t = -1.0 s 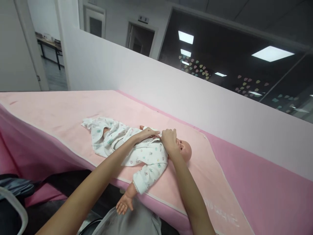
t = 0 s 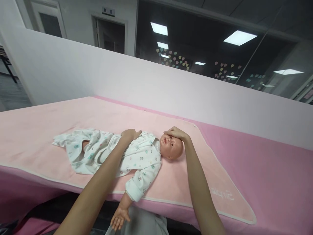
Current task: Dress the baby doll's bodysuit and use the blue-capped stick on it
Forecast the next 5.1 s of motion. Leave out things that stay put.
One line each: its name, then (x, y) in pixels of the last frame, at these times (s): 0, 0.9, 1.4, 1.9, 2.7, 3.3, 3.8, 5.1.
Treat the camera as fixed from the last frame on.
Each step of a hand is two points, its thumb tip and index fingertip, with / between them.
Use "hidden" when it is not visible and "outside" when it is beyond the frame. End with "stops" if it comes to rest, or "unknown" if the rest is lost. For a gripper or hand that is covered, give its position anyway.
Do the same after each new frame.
right hand: (164, 133)/(170, 138) (162, 136)/(164, 139) (163, 136)/(163, 139) (162, 136)/(167, 140) (162, 136)/(160, 135) (163, 135)/(167, 142) (163, 135)/(168, 141) (163, 136)/(163, 138)

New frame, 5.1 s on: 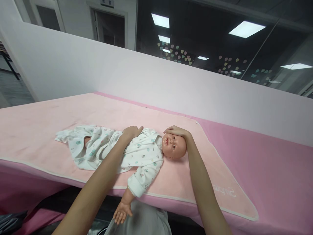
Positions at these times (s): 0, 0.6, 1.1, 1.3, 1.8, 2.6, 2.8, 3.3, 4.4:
left hand: (143, 127)/(137, 133) (143, 127)/(138, 133) (143, 127)/(138, 132) (143, 127)/(138, 132) (143, 127)/(138, 132) (145, 128)/(144, 129) (148, 137)/(155, 130) (147, 128)/(147, 129) (144, 126)/(145, 131)
right hand: (165, 133)/(165, 135) (164, 132)/(167, 139) (164, 132)/(167, 138) (164, 133)/(168, 138) (164, 133)/(167, 137) (165, 132)/(164, 134) (165, 129)/(164, 130) (158, 136)/(154, 135) (157, 131)/(154, 133)

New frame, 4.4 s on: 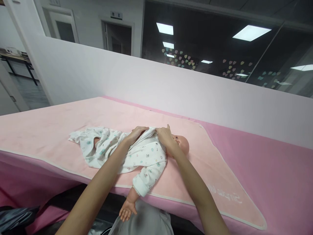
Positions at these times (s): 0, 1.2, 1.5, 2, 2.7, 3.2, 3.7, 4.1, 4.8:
blue-capped thermometer stick: hidden (156, 121) (150, 124) (148, 128) (147, 130) (147, 130) (158, 128) (167, 156) (173, 168)
left hand: (149, 128)/(149, 133) (142, 127)/(145, 123) (140, 124)/(139, 125) (138, 124)/(144, 126) (137, 124)/(145, 123) (136, 125)/(144, 124) (146, 133)/(150, 129) (154, 140)/(158, 138) (155, 141)/(155, 143)
right hand: (161, 134)/(157, 135) (169, 118)/(167, 115) (164, 125)/(162, 122) (164, 132)/(161, 132) (162, 132)/(159, 131) (162, 132)/(160, 131) (170, 120)/(168, 119) (172, 155)/(172, 157) (174, 181)/(177, 188)

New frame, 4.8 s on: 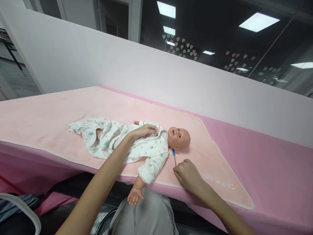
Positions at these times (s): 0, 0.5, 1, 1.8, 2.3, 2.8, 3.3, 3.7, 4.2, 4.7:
right hand: (176, 170)/(179, 177) (160, 137)/(158, 136) (159, 137)/(154, 133) (158, 141)/(153, 140) (159, 139)/(155, 136) (160, 139)/(157, 135) (160, 140)/(158, 135) (160, 140)/(158, 137) (161, 136)/(159, 134) (156, 138)/(153, 133)

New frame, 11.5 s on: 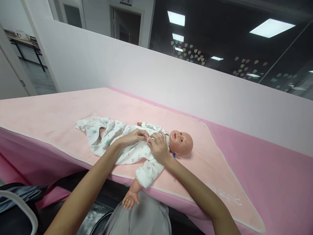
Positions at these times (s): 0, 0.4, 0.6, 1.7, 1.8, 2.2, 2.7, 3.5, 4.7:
left hand: (149, 140)/(149, 141) (147, 140)/(149, 140) (148, 139)/(150, 140) (136, 139)/(138, 139) (135, 139)/(137, 139) (135, 141)/(137, 142) (137, 145)/(138, 141) (135, 143)/(137, 142) (135, 139)/(137, 139)
right hand: (149, 142)/(148, 141) (149, 143)/(149, 142) (149, 142)/(149, 138) (149, 142)/(148, 138) (144, 142)/(143, 137) (139, 146)/(138, 141) (139, 142)/(138, 142) (139, 141)/(139, 141) (136, 143)/(136, 139)

